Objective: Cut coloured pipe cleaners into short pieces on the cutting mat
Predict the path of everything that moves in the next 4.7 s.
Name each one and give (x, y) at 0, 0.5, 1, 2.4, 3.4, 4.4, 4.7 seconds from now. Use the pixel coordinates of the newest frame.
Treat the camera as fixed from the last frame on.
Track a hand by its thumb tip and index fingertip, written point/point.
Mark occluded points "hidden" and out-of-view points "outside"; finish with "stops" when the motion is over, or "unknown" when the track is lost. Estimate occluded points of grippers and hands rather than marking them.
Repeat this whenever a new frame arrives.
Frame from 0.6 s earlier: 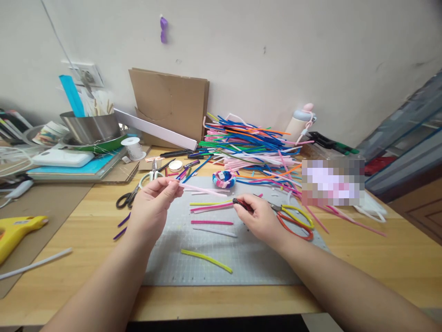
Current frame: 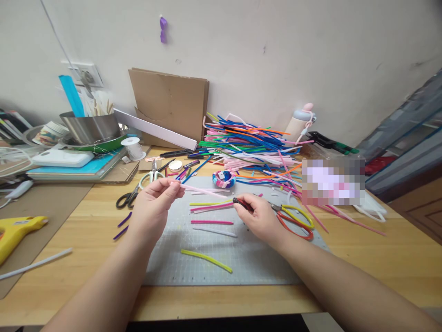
red and black lighter: (242, 204) (242, 205) (241, 205) (258, 193) (238, 206) (244, 202) (243, 203)
short pale pink pipe cleaner: (202, 191) (202, 191) (202, 190) (215, 217) stops
short yellow pipe cleaner: (208, 258) (208, 258) (208, 258) (208, 258) (212, 207) (203, 192) (203, 192)
left hand: (179, 184)/(177, 185) (179, 184)/(178, 185) (179, 184)/(178, 185) (199, 240)/(199, 235) (204, 205)/(202, 204) (185, 188)/(182, 187) (185, 189)/(183, 187)
right hand: (235, 205)/(236, 210) (234, 206)/(236, 211) (234, 207)/(235, 212) (262, 182)/(251, 192) (228, 213)/(229, 213) (237, 204)/(245, 200) (235, 205)/(245, 202)

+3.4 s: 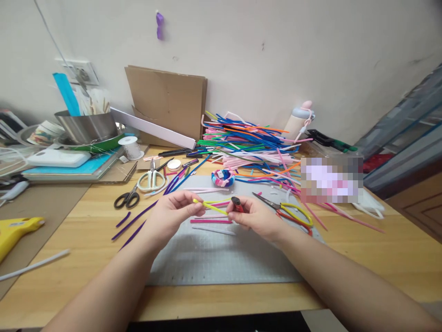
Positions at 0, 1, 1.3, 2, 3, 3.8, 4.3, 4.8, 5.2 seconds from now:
red and black lighter: (238, 205) (243, 200) (242, 202) (243, 201) (258, 189) (254, 187) (244, 201) (240, 207) (243, 204)
short pale pink pipe cleaner: (211, 217) (211, 217) (211, 217) (211, 217) (211, 217) (211, 217) (215, 216) (211, 220) (214, 203)
short yellow pipe cleaner: (211, 207) (201, 191) (201, 191) (201, 191) (218, 226) (212, 245) stops
left hand: (203, 205)/(201, 203) (184, 188)/(181, 186) (184, 188)/(181, 186) (184, 188)/(181, 186) (204, 222)/(201, 222) (195, 213)/(199, 214) (203, 220)/(206, 224) (197, 199)/(197, 197) (199, 195)/(197, 196)
right hand: (227, 212)/(228, 212) (236, 203)/(244, 199) (235, 204)/(244, 200) (236, 204)/(246, 202) (262, 178)/(259, 186) (259, 176)/(253, 185) (237, 207)/(237, 207) (233, 212)/(232, 213) (232, 205)/(233, 207)

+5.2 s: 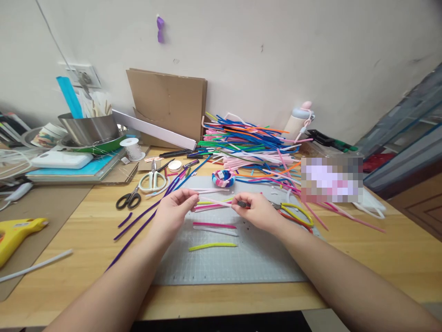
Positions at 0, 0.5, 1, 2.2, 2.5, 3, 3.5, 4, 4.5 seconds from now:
red and black lighter: (243, 204) (246, 193) (249, 195) (249, 196) (251, 193) (257, 188) (245, 195) (236, 197) (247, 190)
short pale pink pipe cleaner: (214, 203) (206, 188) (207, 188) (207, 188) (207, 188) (211, 218) stops
short magenta pipe cleaner: (214, 207) (214, 207) (214, 207) (214, 207) (214, 207) (214, 207) (219, 206) (214, 201) (215, 187)
left hand: (200, 195)/(198, 196) (180, 184)/(179, 185) (182, 185)/(182, 187) (183, 186)/(182, 187) (183, 186)/(181, 187) (202, 209)/(199, 211) (199, 205)/(198, 207) (200, 202)/(200, 202) (181, 182)/(181, 179)
right hand: (232, 205)/(234, 207) (236, 195)/(242, 193) (241, 197)/(247, 197) (240, 198)/(246, 198) (244, 193)/(249, 196) (263, 179)/(257, 187) (237, 199)/(236, 195) (231, 201)/(230, 201) (237, 191)/(236, 190)

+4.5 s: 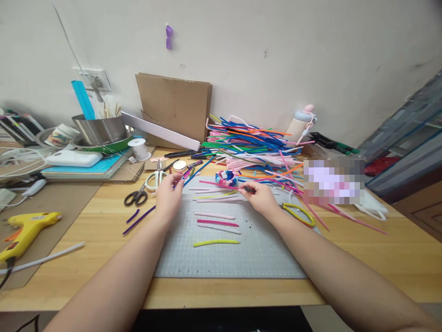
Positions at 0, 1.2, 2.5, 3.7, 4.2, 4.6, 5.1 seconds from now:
short magenta pipe cleaner: (220, 185) (223, 183) (217, 185) (208, 177) stops
left hand: (186, 181)/(186, 178) (206, 188)/(204, 188) (204, 174)/(201, 178) (181, 170)/(177, 171) stops
right hand: (240, 190)/(239, 190) (244, 189)/(243, 191) (235, 196)/(235, 199) (242, 189)/(241, 193) (245, 193)/(251, 191) (245, 193)/(253, 193) (244, 194)/(253, 195)

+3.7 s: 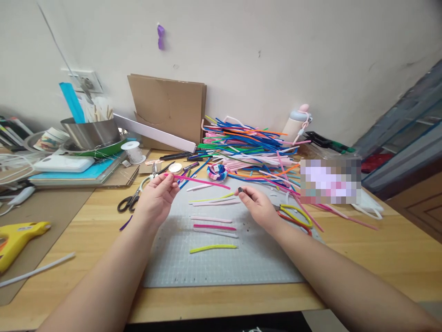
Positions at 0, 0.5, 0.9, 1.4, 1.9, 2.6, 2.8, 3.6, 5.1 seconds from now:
red and black lighter: (244, 193) (247, 197) (247, 198) (246, 198) (252, 193) (258, 190) (257, 191) (244, 192) (244, 191)
short magenta pipe cleaner: (202, 182) (205, 182) (206, 183) (206, 183) (205, 182) (210, 195) stops
short yellow pipe cleaner: (212, 199) (212, 199) (212, 199) (212, 199) (212, 199) (212, 199) (212, 199) (211, 181) (215, 200)
left hand: (174, 175)/(171, 176) (174, 175)/(172, 176) (173, 178)/(173, 178) (174, 177)/(173, 178) (175, 178)/(174, 178) (195, 192)/(194, 192) (198, 197)/(198, 198) (192, 191)/(191, 193) (196, 196)/(197, 197)
right hand: (239, 193)/(237, 196) (242, 196)/(247, 194) (242, 197)/(249, 196) (241, 198)/(250, 198) (255, 186)/(255, 191) (260, 180)/(260, 185) (259, 181)/(258, 186) (241, 197)/(234, 193) (237, 193)/(236, 193)

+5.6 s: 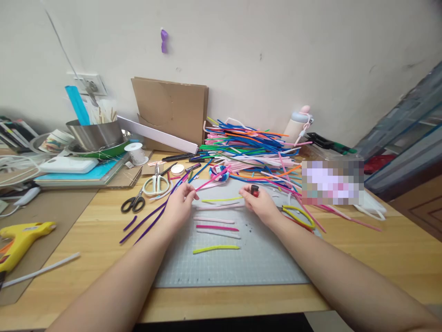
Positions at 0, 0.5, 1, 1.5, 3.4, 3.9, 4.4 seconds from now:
red and black lighter: (254, 190) (260, 190) (245, 195) (261, 186) (257, 198) stops
short magenta pipe cleaner: (209, 182) (219, 183) (201, 183) (208, 187) (201, 188) (201, 188) hidden
short yellow pipe cleaner: (221, 201) (224, 198) (216, 203) (216, 203) (199, 199) (199, 193) (207, 182)
short pale pink pipe cleaner: (220, 207) (220, 207) (220, 207) (220, 207) (203, 205) (202, 197) (209, 187)
left hand: (195, 192)/(196, 195) (204, 198)/(203, 201) (188, 193)/(187, 196) (191, 194)/(192, 196) unknown
right hand: (239, 191)/(238, 194) (244, 189)/(242, 190) (237, 195)/(235, 196) (250, 183)/(245, 179) (218, 198)/(217, 200) (215, 193)/(212, 194) (223, 210)/(219, 210)

